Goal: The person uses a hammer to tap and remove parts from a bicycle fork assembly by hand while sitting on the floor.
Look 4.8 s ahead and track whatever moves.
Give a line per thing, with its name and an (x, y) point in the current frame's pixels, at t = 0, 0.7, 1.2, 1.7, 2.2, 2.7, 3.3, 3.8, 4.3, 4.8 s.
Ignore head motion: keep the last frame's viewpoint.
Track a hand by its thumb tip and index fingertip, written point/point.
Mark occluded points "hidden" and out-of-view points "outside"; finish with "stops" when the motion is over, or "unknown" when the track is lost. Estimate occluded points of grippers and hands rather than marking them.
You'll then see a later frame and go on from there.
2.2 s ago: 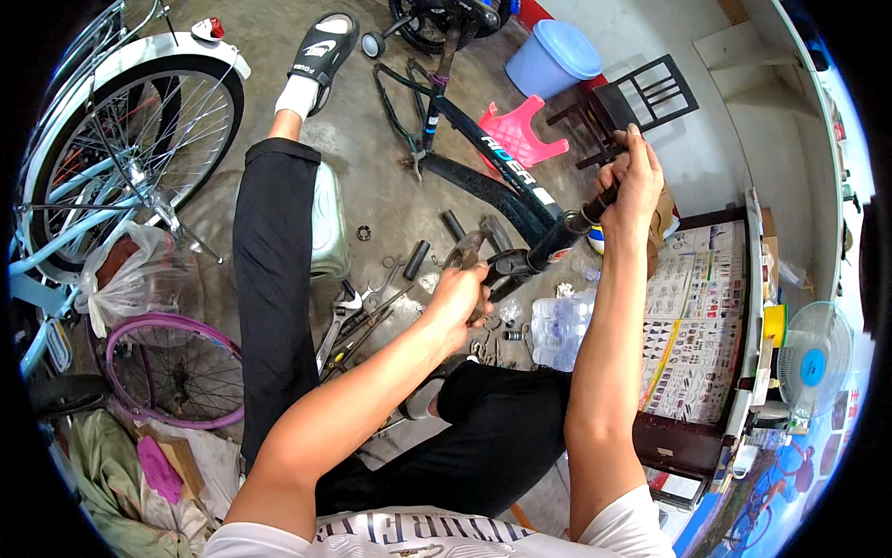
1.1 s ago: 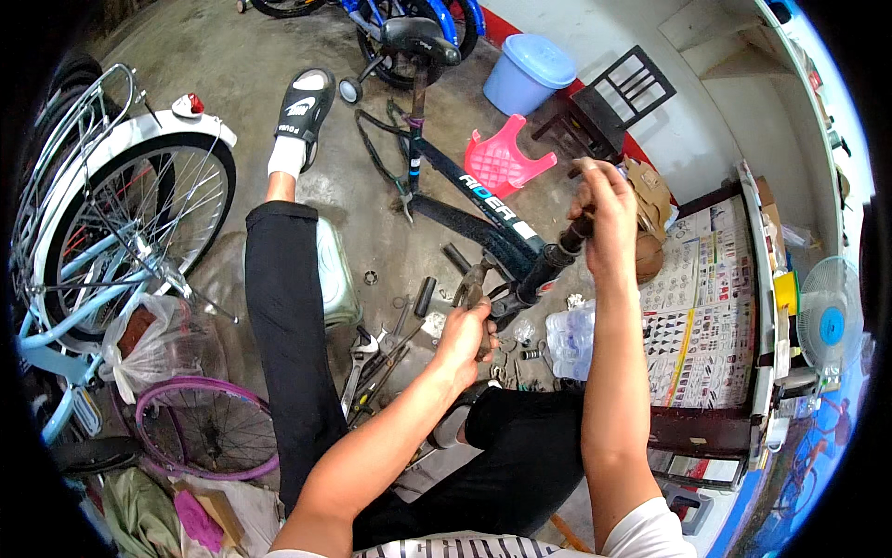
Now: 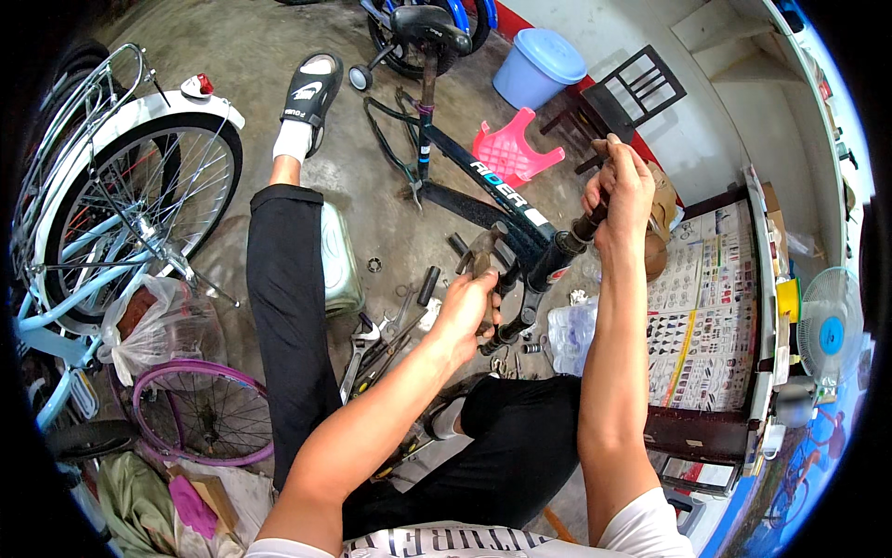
claw hammer with wooden handle: (481, 265) (520, 259) (486, 294) (523, 259) (448, 276) (469, 269) (476, 257) (466, 273) (507, 257) (481, 278)
left hand: (494, 271)/(494, 283) (534, 267)/(530, 280) (499, 303)/(497, 313) (537, 266)/(535, 281) (463, 280)/(463, 291) (485, 274)/(484, 285) (490, 268)/(489, 280) (479, 283)/(478, 296) (516, 265)/(514, 275) (496, 284)/(494, 292)
right hand: (615, 138)/(596, 146) (625, 141)/(605, 138) (623, 145)/(613, 145) (625, 148)/(609, 147) (607, 156)/(588, 152) (606, 148)/(589, 156) (609, 154)/(597, 164) (604, 148)/(590, 157) (615, 155)/(594, 156) (628, 170)/(615, 159)

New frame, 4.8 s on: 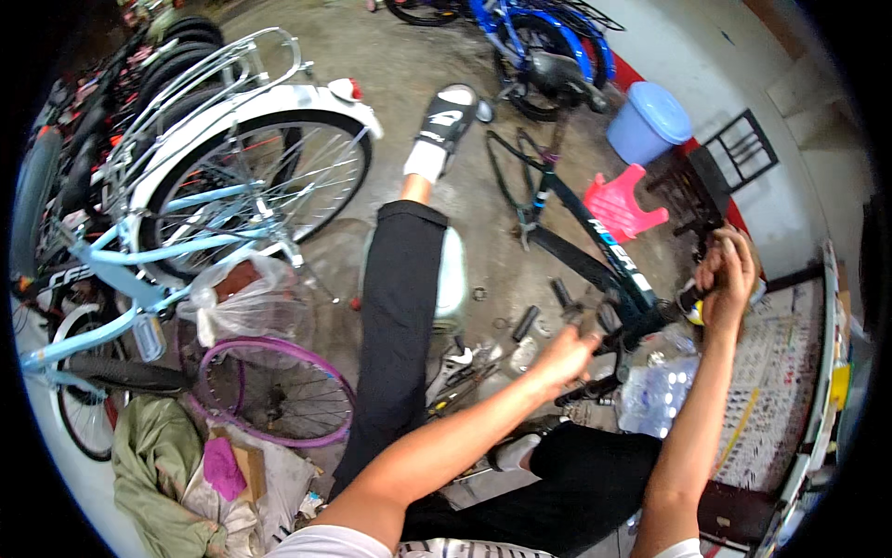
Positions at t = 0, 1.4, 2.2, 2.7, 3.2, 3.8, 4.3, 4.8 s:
claw hammer with wooden handle: (585, 324) (643, 314) (602, 343) (596, 340) (654, 314) (594, 324) (593, 331) (639, 321)
dark RIDER bicycle frame with fork: (606, 265) (631, 265) (627, 270) (621, 261) (625, 261) (624, 263) (617, 268) (612, 267)
left hand: (599, 332)/(593, 339) (656, 325)/(647, 339) (611, 355)/(606, 365) (608, 350)/(604, 360) (658, 321)/(657, 335) (608, 335)/(604, 348) (605, 334)/(605, 345) (652, 334)/(645, 347)
right hand: (728, 243)/(718, 231) (737, 225)/(715, 227) (713, 229)/(709, 237) (725, 219)/(709, 236) (729, 220)/(714, 233) (728, 222)/(717, 230) (707, 221)/(696, 223) (708, 223)/(700, 212)

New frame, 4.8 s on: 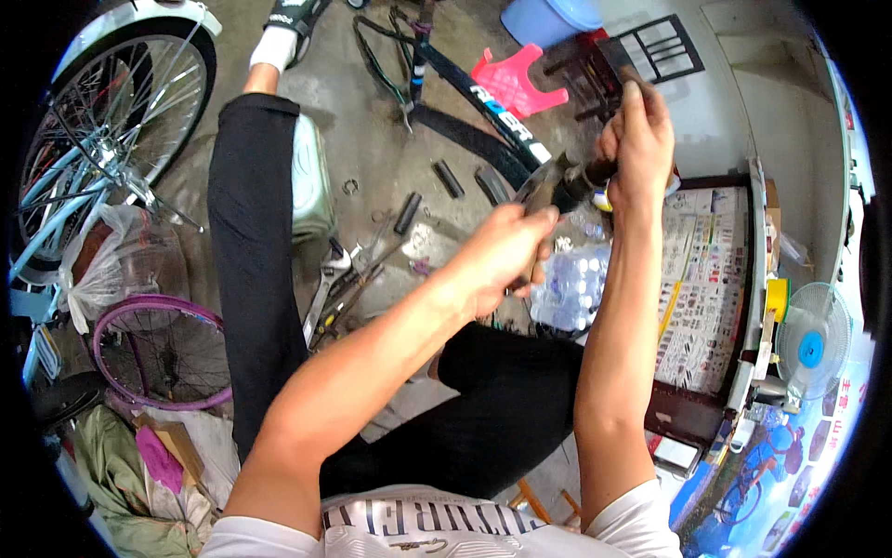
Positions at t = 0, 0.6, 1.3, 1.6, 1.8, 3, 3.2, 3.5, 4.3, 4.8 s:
claw hammer with wooden handle: (539, 199) (536, 203) (511, 203) (518, 208) (521, 207) (443, 258) (437, 255) (462, 233) (532, 172) (449, 222)
dark RIDER bicycle frame with fork: (499, 134) (498, 125) (495, 132) (501, 128) (505, 131) (523, 147) (516, 144) (512, 144) (488, 126) (511, 138)
left hand: (558, 215)/(551, 232) (546, 217)/(537, 236) (528, 218)/(524, 239) (538, 225)/(533, 238) (538, 221)/(536, 232) (452, 265)/(452, 276) (444, 262)/(445, 273) (473, 247)/(467, 256) (540, 187)/(531, 195) (460, 240)/(450, 251)
right hand: (631, 86)/(619, 75) (620, 73)/(615, 62) (632, 88)/(627, 74) (640, 89)/(635, 75) (644, 93)/(640, 78) (608, 192)/(601, 167) (552, 218)/(587, 191) (502, 216)/(510, 220) (502, 227)/(513, 220) (516, 232)/(523, 226)

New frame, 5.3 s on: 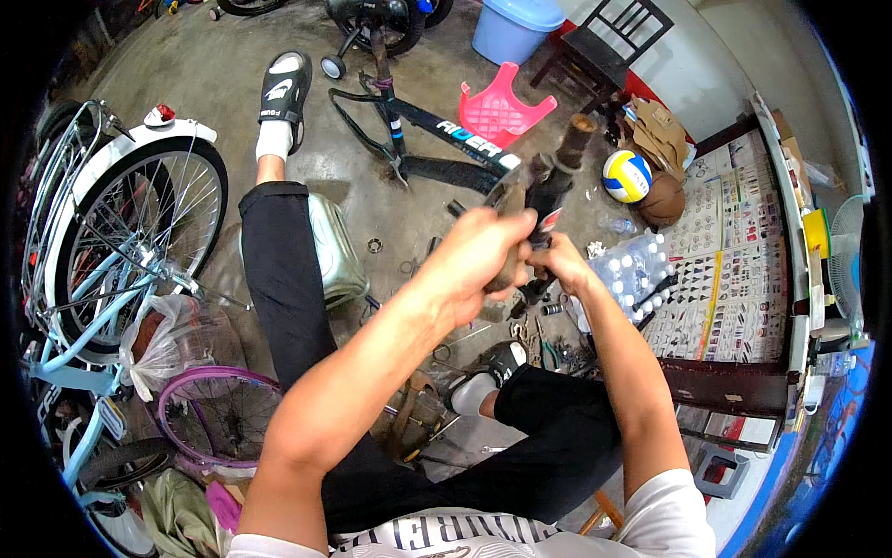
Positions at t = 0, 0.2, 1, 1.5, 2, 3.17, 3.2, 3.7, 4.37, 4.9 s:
claw hammer with wooden handle: (511, 205) (437, 231) (476, 289) (456, 286) (476, 208) (466, 338) (454, 284) (412, 98) (390, 262) (420, 327)
dark RIDER bicycle frame with fork: (481, 160) (480, 164) (493, 169) (465, 183) (461, 168) (439, 178) (439, 181) (442, 173) (452, 173) (449, 179)
left hand: (533, 219)/(524, 238) (454, 232)/(456, 245) (479, 322)/(492, 306) (450, 311)/(414, 292) (470, 231)/(429, 207) (436, 317)/(418, 290) (424, 296)/(406, 269) (408, 176)/(373, 167) (390, 282)/(358, 266) (402, 348)/(374, 321)
right hand: (528, 260)/(529, 253) (522, 259)/(525, 253) (511, 242)/(508, 242) (481, 253)/(486, 245) (467, 249)/(471, 243) (461, 249)/(470, 242) (460, 251)/(469, 243) (457, 255)/(461, 245) (466, 244)/(469, 237) (467, 250)/(471, 241)

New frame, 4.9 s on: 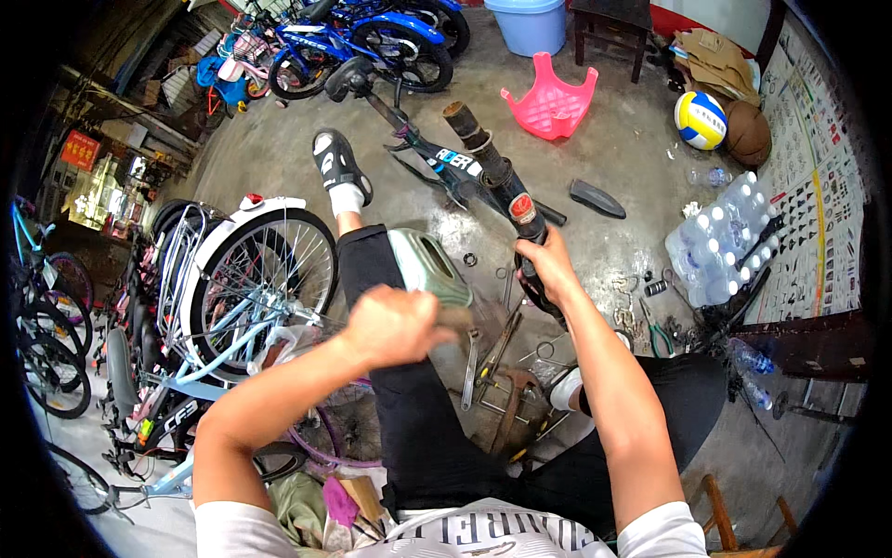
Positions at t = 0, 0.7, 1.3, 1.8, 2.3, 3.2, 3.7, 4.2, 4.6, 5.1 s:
claw hammer with wooden handle: (460, 318) (483, 356) (481, 338) (451, 300) (478, 283) (314, 206) (460, 290) (495, 302) (424, 273) (454, 271)
dark RIDER bicycle frame with fork: (481, 184) (474, 188) (477, 185) (507, 166) (488, 181) (467, 198) (473, 198) (476, 196) stops
left hand: (447, 338)/(415, 315) (464, 354)/(445, 322) (458, 344)/(440, 319) (452, 319)/(422, 301) (476, 303)/(447, 283) (336, 213)/(322, 228) (466, 307)/(432, 297) (462, 290)/(440, 269) (430, 286)/(400, 285) (462, 285)/(429, 282)
right hand: (514, 243)/(524, 234) (512, 249)/(518, 240) (515, 243)/(523, 237) (541, 227)/(546, 227) (520, 242)/(522, 235) (554, 235)/(524, 231) (536, 226)/(531, 231) (550, 233)/(541, 232) (567, 232)/(544, 229) (552, 246)/(534, 230)

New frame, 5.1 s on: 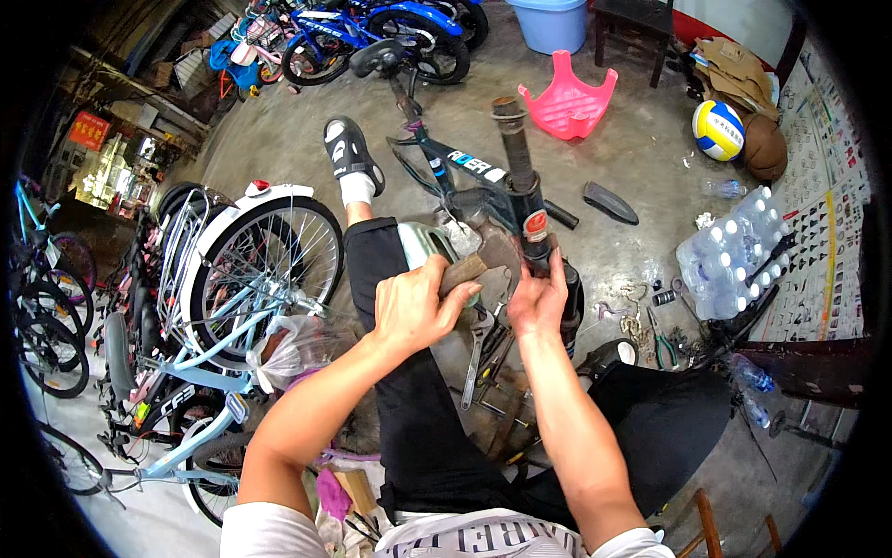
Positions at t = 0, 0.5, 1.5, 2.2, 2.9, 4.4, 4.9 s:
claw hammer with wooden handle: (466, 271) (499, 320) (465, 218) (473, 247) (278, 134) (428, 279) (447, 254)
dark RIDER bicycle frame with fork: (495, 191) (480, 196) (479, 209) (473, 196) (469, 200) (490, 190) (499, 186)
left hand: (473, 286)/(439, 281) (493, 340)/(459, 317) (481, 240)/(448, 185) (480, 268)/(452, 247) (295, 148)/(287, 171) (428, 288)/(439, 281) (435, 242)/(463, 241)
right hand: (567, 251)/(549, 233) (565, 291)/(550, 263) (548, 302)/(513, 293) (542, 225)/(529, 225) (544, 229)/(527, 235) (553, 218)/(534, 223) (557, 251)/(590, 219)

